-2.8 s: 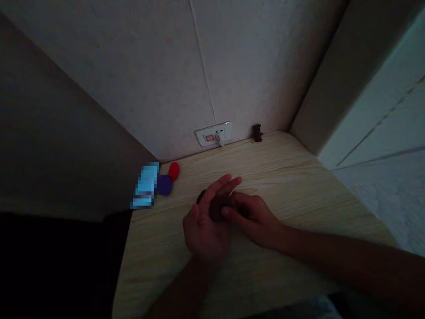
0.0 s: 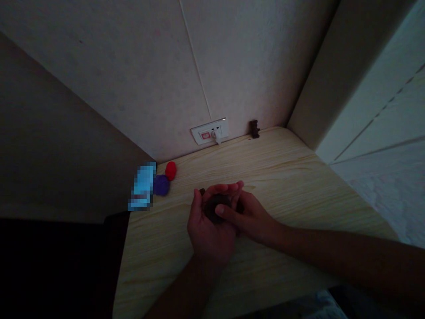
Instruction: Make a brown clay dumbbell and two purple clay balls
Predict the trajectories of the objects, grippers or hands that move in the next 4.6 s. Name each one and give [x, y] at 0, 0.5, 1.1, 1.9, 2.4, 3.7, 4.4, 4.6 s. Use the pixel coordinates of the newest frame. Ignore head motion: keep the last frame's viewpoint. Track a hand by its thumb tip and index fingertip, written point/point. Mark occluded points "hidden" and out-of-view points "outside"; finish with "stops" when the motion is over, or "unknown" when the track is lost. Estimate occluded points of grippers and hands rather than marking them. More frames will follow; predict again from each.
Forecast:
brown clay disc: [216, 208] [213, 204] [209, 207] [202, 199] [211, 196] [211, 200] stops
left hand: [196, 188]/[221, 189] [203, 189]/[218, 182] [197, 188]/[219, 193] [187, 180]/[210, 180] [194, 178]/[217, 177] [186, 183]/[217, 182] [182, 184]/[217, 178] [182, 185]/[216, 178]
right hand: [215, 210]/[215, 204] [219, 208]/[226, 212] [216, 205]/[229, 202] [200, 201]/[195, 194] [208, 195]/[207, 196] [209, 202]/[212, 204] stops

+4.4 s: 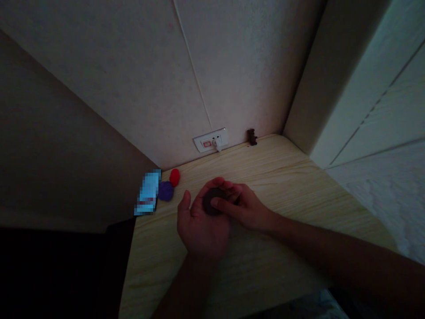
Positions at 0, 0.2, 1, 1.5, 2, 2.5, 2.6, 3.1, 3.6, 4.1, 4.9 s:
brown clay disc: [213, 201] [213, 202] [213, 201] [213, 202] [214, 202] [214, 201] [214, 201] [212, 200] [212, 200] [218, 202] [222, 189]
left hand: [187, 188]/[217, 182] [187, 189]/[217, 181] [186, 189]/[216, 181] [186, 190]/[215, 181] [187, 189]/[217, 180] [187, 190]/[216, 180] [186, 189]/[216, 180] [184, 189]/[213, 178] [183, 188]/[212, 172] [201, 185]/[218, 175] [221, 189]/[222, 179]
right hand: [212, 203]/[213, 205] [212, 202]/[213, 205] [211, 202]/[213, 205] [212, 203]/[213, 205] [212, 203]/[213, 206] [212, 203]/[212, 205] [212, 202]/[213, 205] [215, 198]/[217, 205] [230, 184]/[230, 182] [216, 203]/[214, 195] [223, 186]/[224, 187]

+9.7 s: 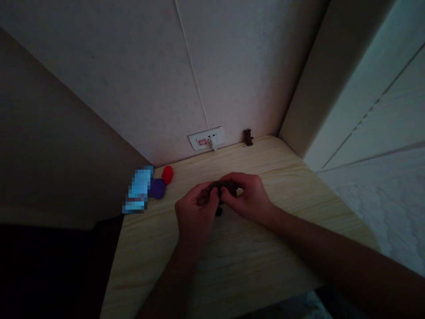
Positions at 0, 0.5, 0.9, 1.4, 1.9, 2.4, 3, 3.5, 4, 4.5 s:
brown clay disc: [219, 188] [219, 188] [219, 186] [218, 184] [216, 184] [219, 185] [218, 187] [219, 187] [207, 207] [206, 210]
left hand: [218, 189]/[218, 184] [218, 188]/[218, 183] [217, 188]/[217, 182] [218, 186]/[213, 178] [217, 189]/[214, 180] [212, 184]/[213, 177] [207, 187]/[214, 180] [197, 188]/[212, 180] [186, 188]/[216, 181] [177, 195]/[214, 183]
right hand: [221, 191]/[217, 189] [221, 190]/[216, 186] [220, 190]/[217, 187] [221, 188]/[217, 181] [218, 190]/[216, 185] [216, 190]/[216, 185] [216, 188]/[219, 186] [214, 187]/[220, 183] [203, 209]/[214, 199] [203, 211]/[206, 194]

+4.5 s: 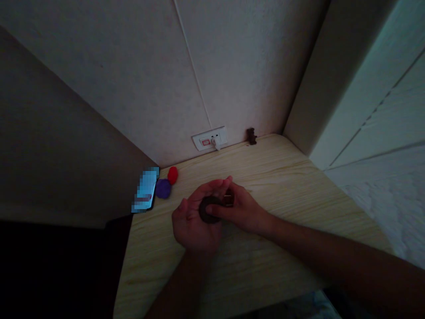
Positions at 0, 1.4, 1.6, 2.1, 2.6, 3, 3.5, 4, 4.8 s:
brown clay disc: [210, 209] [199, 205] [202, 205] [228, 178] [227, 179] [218, 189] [211, 193] [208, 194] [213, 189]
dark clay rod with a brown disc end: [221, 210] [221, 210] [221, 210] [221, 210] [209, 209] [203, 203] [200, 205] [197, 207] [198, 203]
left hand: [182, 195]/[217, 183] [171, 189]/[197, 177] [178, 189]/[203, 178] [187, 189]/[194, 183] [214, 214]/[217, 206] [210, 205]/[211, 196] [211, 203]/[209, 196] [210, 203]/[208, 196] [205, 205]/[191, 183]
right hand: [207, 210]/[210, 194] [215, 199]/[224, 195] [207, 207]/[213, 204] [226, 177]/[234, 177] [225, 176]/[223, 168] [218, 206]/[214, 180] [211, 206]/[205, 185] [213, 205]/[208, 187] [217, 185]/[213, 180]

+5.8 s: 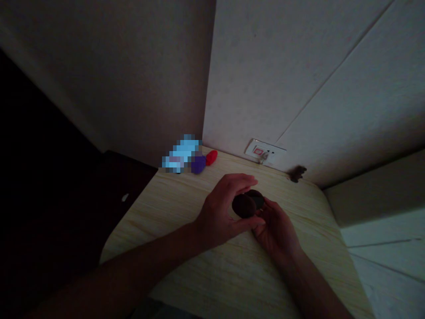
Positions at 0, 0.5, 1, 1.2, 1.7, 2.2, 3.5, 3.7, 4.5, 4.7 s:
brown clay disc: [255, 199] [261, 196] [273, 200] [276, 198] [270, 204] [260, 207] [258, 210] [258, 211] stops
dark clay rod with a brown disc end: [246, 205] [245, 203] [239, 198] [242, 204] [246, 215] [247, 210] stops
left hand: [266, 223]/[261, 184] [243, 214]/[252, 190] [234, 204]/[245, 188] [227, 208]/[248, 198] [229, 217]/[247, 215] [252, 208]/[253, 198] [251, 214]/[252, 207] [251, 216]/[254, 210] [253, 219]/[256, 214] [252, 219]/[256, 213]
right hand: [261, 198]/[255, 197] [269, 197]/[263, 192] [266, 211]/[281, 193] [269, 211]/[281, 191] [272, 207]/[274, 196] [267, 216]/[269, 201] [264, 217]/[267, 209] [265, 221]/[267, 211] [262, 221]/[268, 214] [264, 219]/[268, 215]

